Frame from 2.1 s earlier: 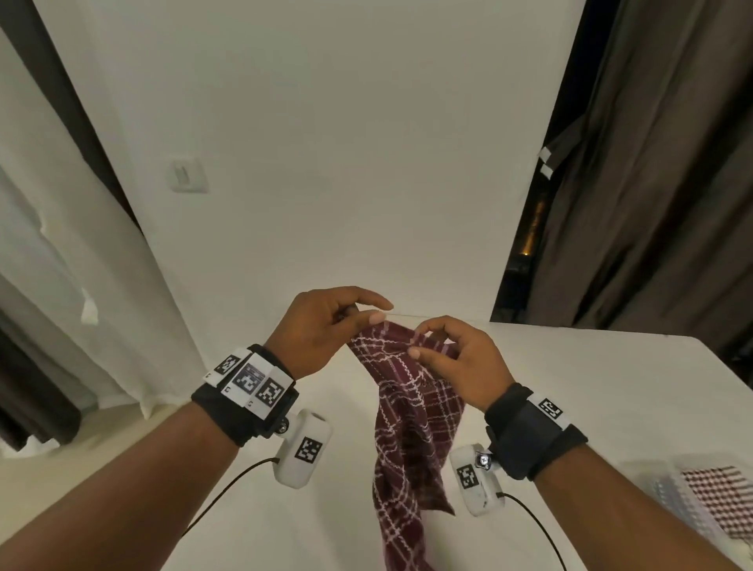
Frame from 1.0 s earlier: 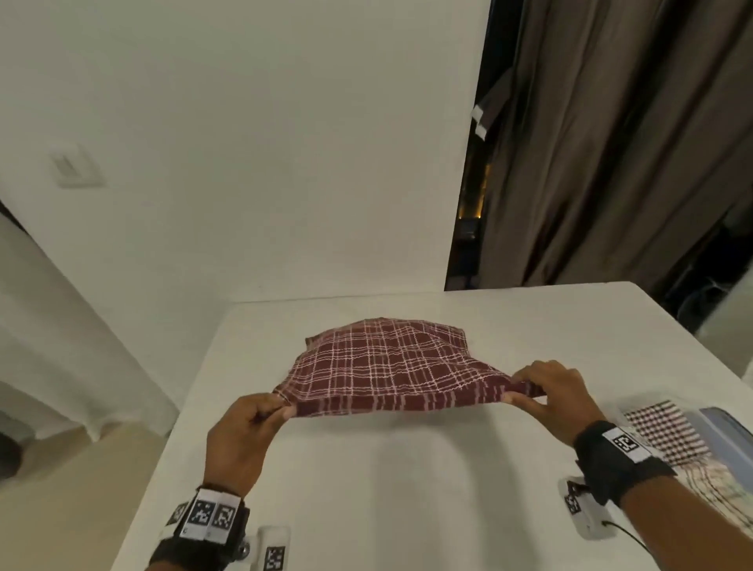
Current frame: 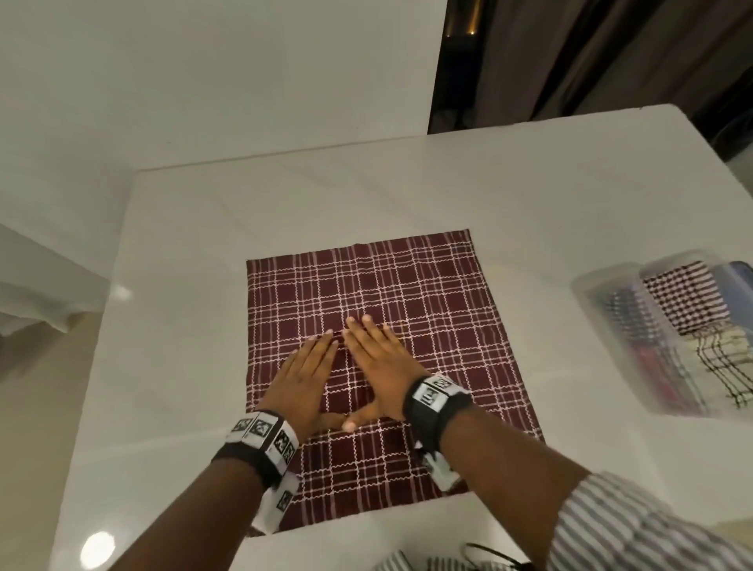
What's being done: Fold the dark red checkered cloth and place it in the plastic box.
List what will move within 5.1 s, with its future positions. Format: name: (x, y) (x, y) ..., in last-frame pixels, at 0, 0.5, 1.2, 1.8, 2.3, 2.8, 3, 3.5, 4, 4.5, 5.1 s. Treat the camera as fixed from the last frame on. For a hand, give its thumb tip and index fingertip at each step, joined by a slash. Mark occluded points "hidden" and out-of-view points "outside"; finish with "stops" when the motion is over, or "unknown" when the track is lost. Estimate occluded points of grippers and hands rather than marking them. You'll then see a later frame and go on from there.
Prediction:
dark red checkered cloth: (379, 365) (379, 364) (379, 372) (377, 355) (376, 390) (377, 394) (371, 379) (365, 368) (369, 366) (369, 373) (393, 382)
left hand: (353, 420)/(330, 337) (323, 420)/(279, 345) (358, 493)/(346, 422) (257, 459)/(259, 452) (209, 432)/(215, 441) (227, 385)/(218, 376) (226, 360)/(231, 342) (237, 357)/(234, 331) (363, 402)/(342, 361) (310, 441)/(268, 388) (300, 339)/(292, 278)
right hand: (346, 427)/(349, 331) (457, 385)/(482, 308) (438, 460)/(429, 408) (522, 426)/(519, 421) (567, 393)/(554, 404) (523, 346)/(507, 342) (498, 325)/(491, 307) (475, 316)/(472, 287) (350, 457)/(352, 364) (456, 416)/(462, 347) (442, 432)/(444, 437)

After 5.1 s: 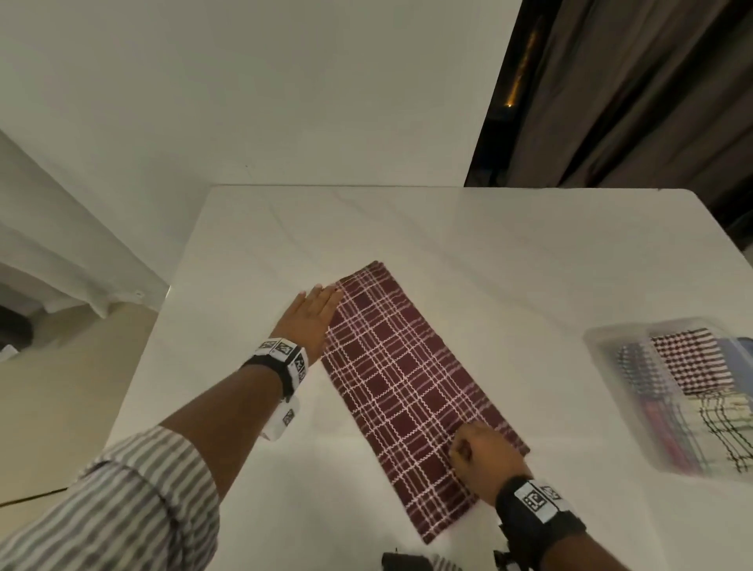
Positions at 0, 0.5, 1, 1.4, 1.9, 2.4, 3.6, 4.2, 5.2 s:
dark red checkered cloth: (412, 394) (387, 388) (385, 383) (384, 376) (389, 403) (391, 401) (385, 378) (386, 376) (383, 371)
left hand: (333, 344)/(336, 290) (374, 493)/(380, 466) (366, 506)/(377, 476) (356, 477)/(363, 465) (330, 433)/(321, 409) (318, 371)/(327, 372) (390, 433)/(368, 377) (396, 450)/(375, 388) (333, 414)/(344, 401)
right hand: (452, 448)/(453, 453) (418, 491)/(415, 464) (428, 509)/(414, 461) (433, 468)/(426, 456) (467, 433)/(471, 394) (442, 392)/(430, 359) (386, 441)/(398, 370) (387, 455)/(397, 395) (438, 406)/(428, 392)

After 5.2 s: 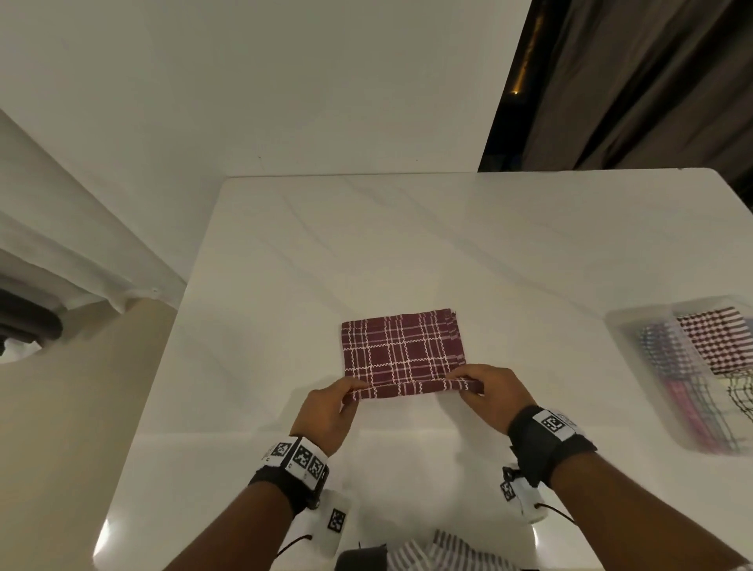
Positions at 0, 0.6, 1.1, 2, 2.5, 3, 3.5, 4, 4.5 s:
dark red checkered cloth: (404, 356) (410, 390) (403, 385) (411, 388) (410, 388) (409, 384) (417, 382) stops
left hand: (356, 397)/(366, 385) (352, 375)/(349, 380) (368, 381)/(364, 361) (382, 394)/(365, 337) (402, 394)/(394, 402) (372, 389)/(382, 393) (392, 387)/(383, 397) (394, 366)/(380, 340) (415, 392)/(402, 344)
right hand: (460, 388)/(449, 376) (465, 368)/(461, 371) (428, 384)/(431, 347) (450, 394)/(443, 376) (455, 423)/(440, 403) (431, 412)/(421, 384) (436, 387)/(435, 378) (432, 363)/(439, 335) (418, 380)/(424, 341)

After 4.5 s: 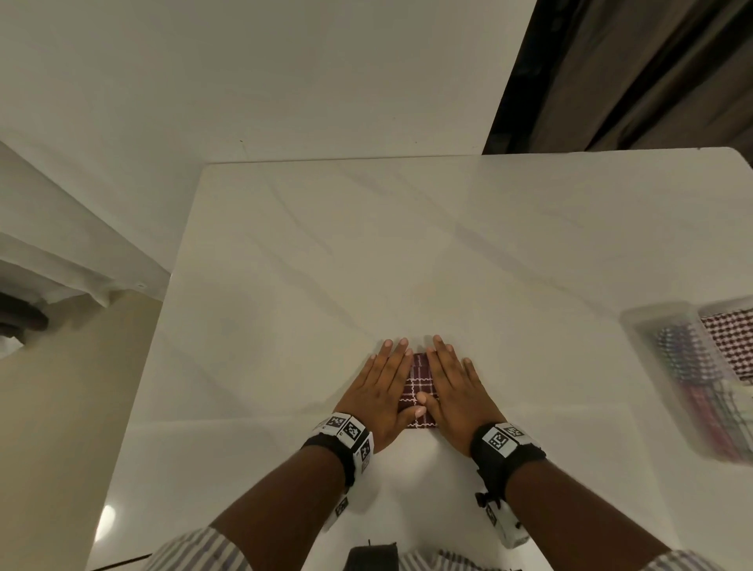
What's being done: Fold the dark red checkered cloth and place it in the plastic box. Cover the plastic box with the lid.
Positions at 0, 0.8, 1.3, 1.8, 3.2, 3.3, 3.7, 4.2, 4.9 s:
dark red checkered cloth: (419, 389) (435, 430) (638, 453) outside outside outside outside outside hidden
left hand: (421, 406)/(405, 353) (425, 413)/(408, 386) (560, 417)/(550, 389) outside outside/(741, 360) outside/(742, 359) outside/(739, 358) outside outside
right hand: (423, 392)/(430, 348) (447, 431)/(453, 388) (591, 432)/(587, 417) outside outside outside outside outside outside

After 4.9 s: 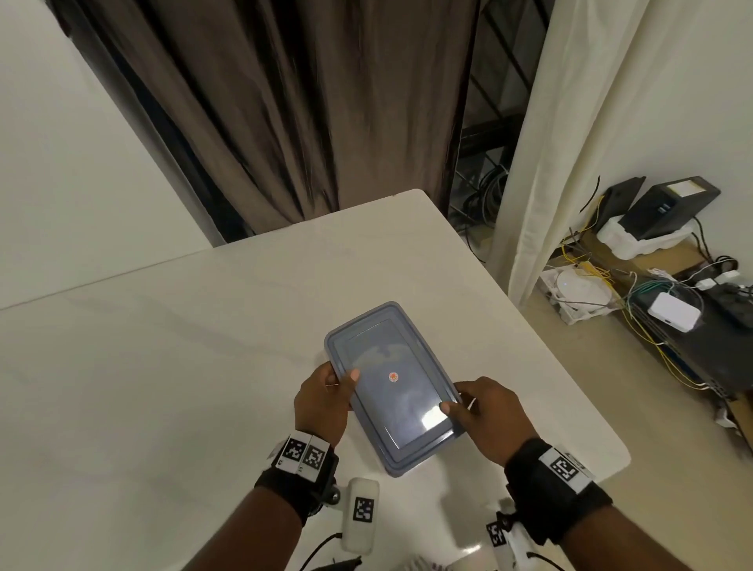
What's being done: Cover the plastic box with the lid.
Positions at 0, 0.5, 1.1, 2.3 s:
left hand: (357, 366)/(354, 374) (357, 370)/(325, 349) (342, 341)/(328, 347) (343, 342)/(328, 349)
right hand: (444, 400)/(453, 407) (439, 404)/(454, 399) (437, 401)/(454, 395) (386, 308)/(393, 319)

